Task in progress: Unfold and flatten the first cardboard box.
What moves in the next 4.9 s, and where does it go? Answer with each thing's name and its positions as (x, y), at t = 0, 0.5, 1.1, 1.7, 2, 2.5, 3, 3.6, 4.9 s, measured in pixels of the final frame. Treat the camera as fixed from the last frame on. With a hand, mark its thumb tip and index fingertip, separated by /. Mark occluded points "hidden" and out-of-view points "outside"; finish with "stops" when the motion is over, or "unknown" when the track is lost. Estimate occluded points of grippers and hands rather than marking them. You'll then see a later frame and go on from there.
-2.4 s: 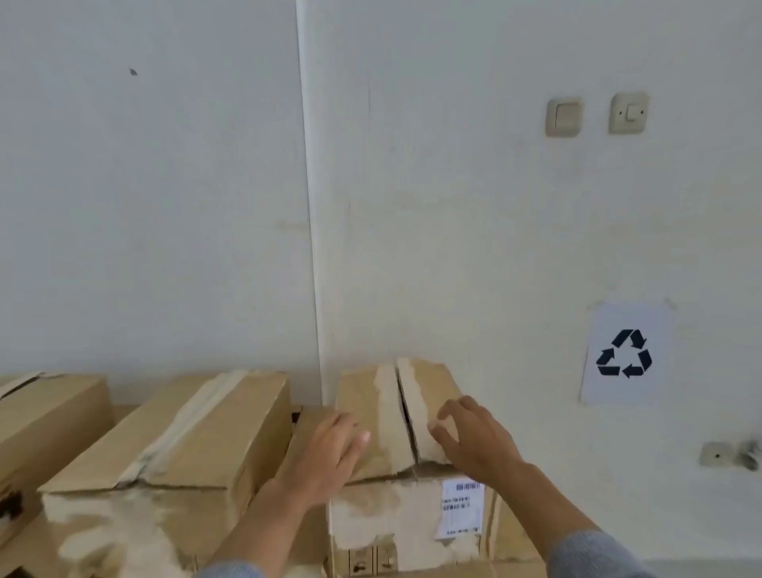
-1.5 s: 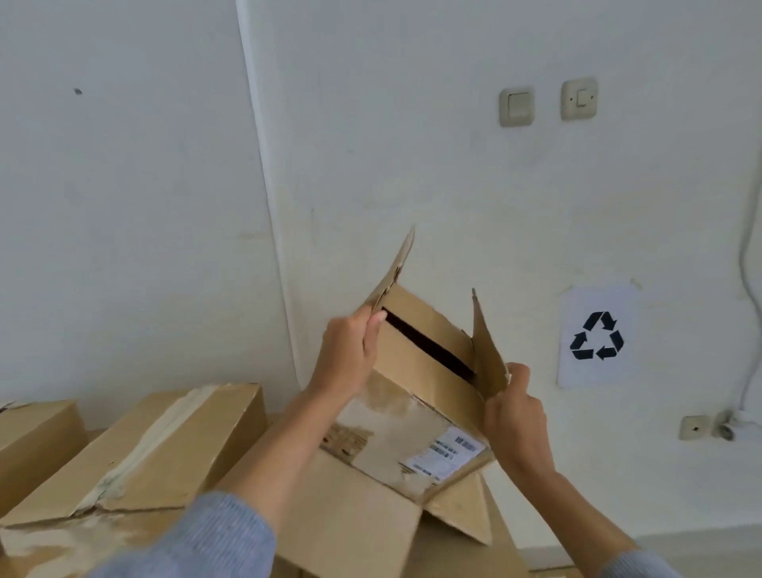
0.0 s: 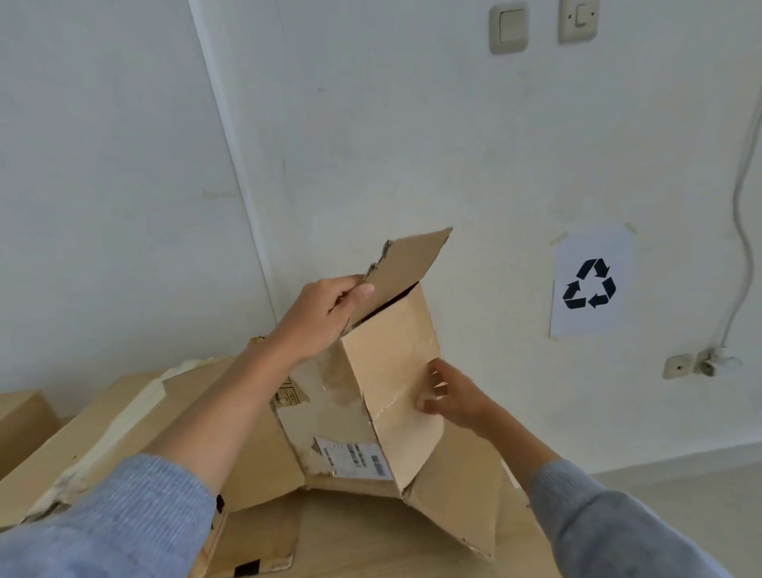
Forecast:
cardboard box with white shipping label: (357, 399) (372, 390) (375, 411) (388, 399) (385, 380) (370, 328) (370, 379) (365, 468) (404, 567)
left hand: (374, 284)/(378, 314) (364, 375)/(379, 315) (339, 410)/(358, 351) (331, 432)/(366, 366) (334, 376)/(351, 329) (309, 288)/(314, 280) (307, 364)/(316, 355) outside/(333, 556) (370, 527)/(384, 517)
right hand: (415, 406)/(419, 378) (440, 427)/(461, 416) (429, 396)/(418, 383) (499, 379)/(492, 371) (496, 371)/(494, 366) (477, 379)/(483, 358) (451, 390)/(435, 362) (477, 496)/(442, 477) (452, 490)/(455, 465)

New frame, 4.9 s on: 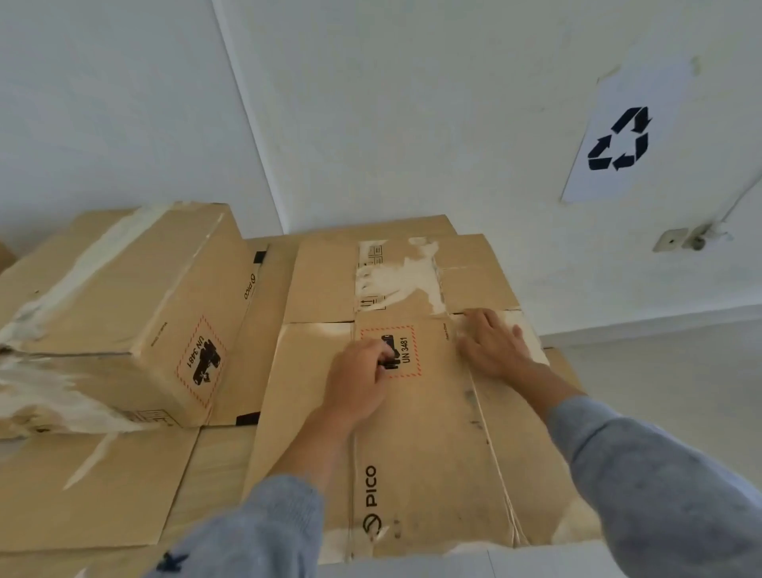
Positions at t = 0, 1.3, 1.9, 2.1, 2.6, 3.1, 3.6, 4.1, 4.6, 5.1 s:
cardboard box with white shipping label: (411, 393) (412, 373) (406, 374) (407, 377) (427, 347) (609, 301) (700, 289) (629, 376) (562, 443) (555, 442)
left hand: (381, 362)/(393, 354) (320, 354)/(285, 365) (309, 345)/(279, 347) (314, 344)/(285, 353) (331, 305)/(301, 314) (522, 244)/(501, 243) (631, 240)/(612, 230) (571, 350)/(554, 337) (519, 433)/(511, 424) (510, 432)/(493, 424)
right hand: (461, 333)/(463, 313) (506, 320)/(527, 310) (507, 312)/(522, 310) (506, 314)/(520, 305) (542, 286)/(554, 275) (744, 244)/(749, 235) outside (710, 332)/(694, 317) (617, 419)/(608, 402) (617, 449)/(621, 425)

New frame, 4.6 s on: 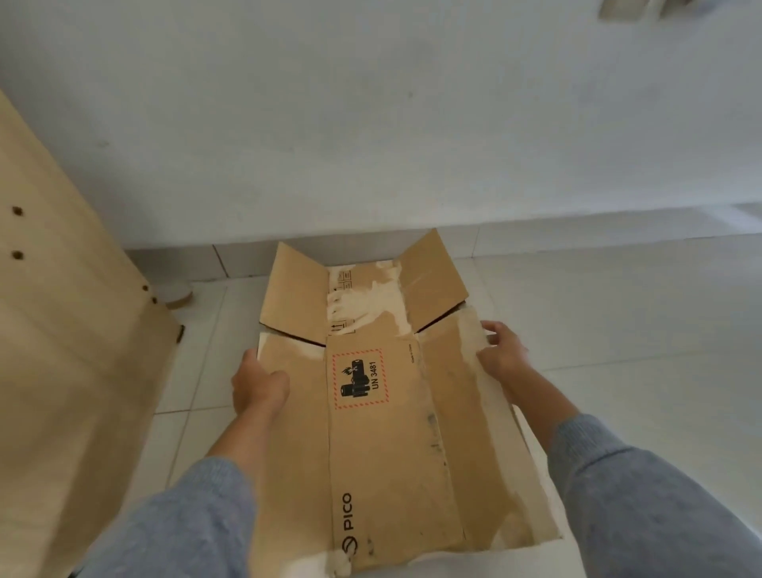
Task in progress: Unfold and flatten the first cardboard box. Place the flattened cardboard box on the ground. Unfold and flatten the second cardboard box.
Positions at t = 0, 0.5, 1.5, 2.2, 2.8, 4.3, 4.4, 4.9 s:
cardboard box with white shipping label: (381, 405) (388, 404) (288, 219) (288, 219) (288, 219) hidden hidden hidden
left hand: (274, 380)/(271, 362) (297, 382)/(272, 367) (208, 166)/(191, 174) unknown
right hand: (488, 357)/(480, 325) (489, 420)/(507, 375) (511, 201)/(513, 171) unknown

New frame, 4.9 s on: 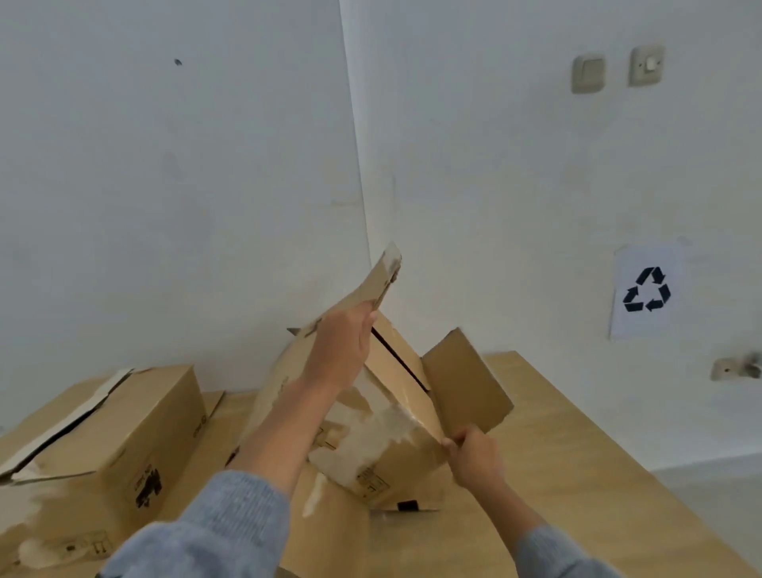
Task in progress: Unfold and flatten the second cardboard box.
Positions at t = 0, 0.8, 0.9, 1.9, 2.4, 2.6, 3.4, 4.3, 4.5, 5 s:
cardboard box with torn tape marks: (363, 417) (353, 422) (355, 401) (379, 320) (434, 426) (440, 472) (451, 491) (467, 531) (475, 538) (468, 537)
left hand: (374, 303)/(378, 325) (393, 331)/(399, 319) (397, 341)/(400, 323) (305, 237)/(302, 229) (327, 428)/(318, 426) (332, 499)/(318, 507) (369, 487)/(367, 456) (409, 466)/(400, 439) (407, 466)/(399, 459) (386, 484)/(356, 475)
right hand: (445, 437)/(453, 443) (430, 428)/(442, 403) (437, 413)/(444, 399) (455, 344)/(454, 337) (462, 417)/(471, 407) (460, 459)/(483, 446) (464, 477)/(475, 447) (489, 455)/(495, 430) (501, 447)/(504, 428) (537, 448)/(541, 435)

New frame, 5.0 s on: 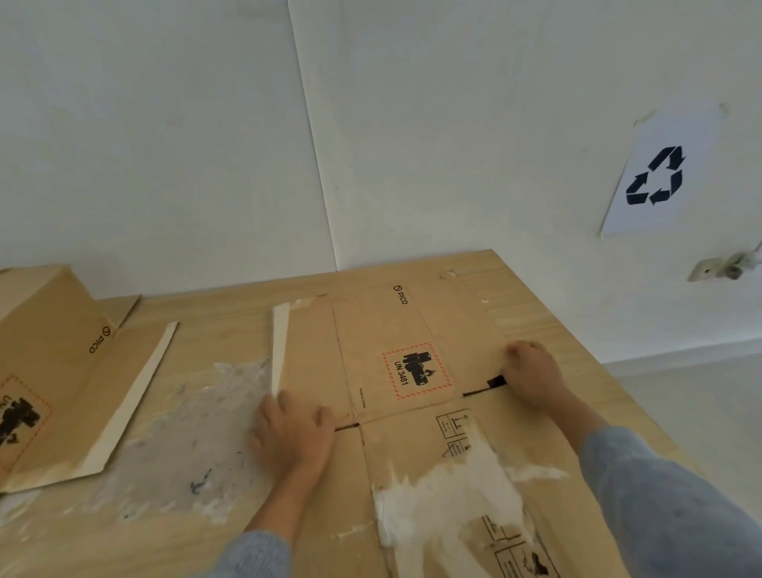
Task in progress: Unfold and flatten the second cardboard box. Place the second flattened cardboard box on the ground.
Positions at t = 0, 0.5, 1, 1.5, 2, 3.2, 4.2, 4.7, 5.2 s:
cardboard box with torn tape marks: (423, 429) (438, 440) (541, 397) outside outside (629, 485) (624, 426) stops
left hand: (322, 409)/(287, 397) (294, 416)/(268, 426) (380, 332)/(365, 337) (659, 278)/(636, 284) (680, 292)/(662, 293) (557, 471)/(536, 466) (596, 437)/(581, 435) (709, 266)/(692, 265) (689, 254)/(661, 259)
right hand: (505, 364)/(511, 349) (530, 356)/(539, 364) (650, 313)/(650, 319) outside outside (676, 488)/(675, 476) (704, 447)/(697, 428) outside outside

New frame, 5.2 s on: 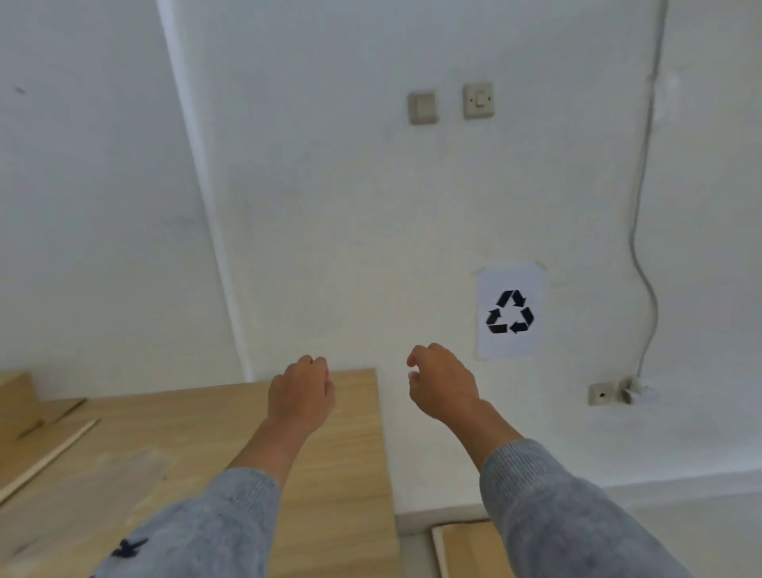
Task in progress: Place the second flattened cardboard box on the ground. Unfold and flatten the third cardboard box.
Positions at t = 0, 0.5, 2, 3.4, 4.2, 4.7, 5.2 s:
cardboard box with loosely closed, torn flaps: (18, 417) (18, 417) outside outside outside outside outside
left hand: (325, 368)/(325, 371) (4, 410)/(16, 421) outside outside outside outside outside
right hand: (415, 367)/(409, 356) (138, 415)/(148, 403) outside outside outside outside outside

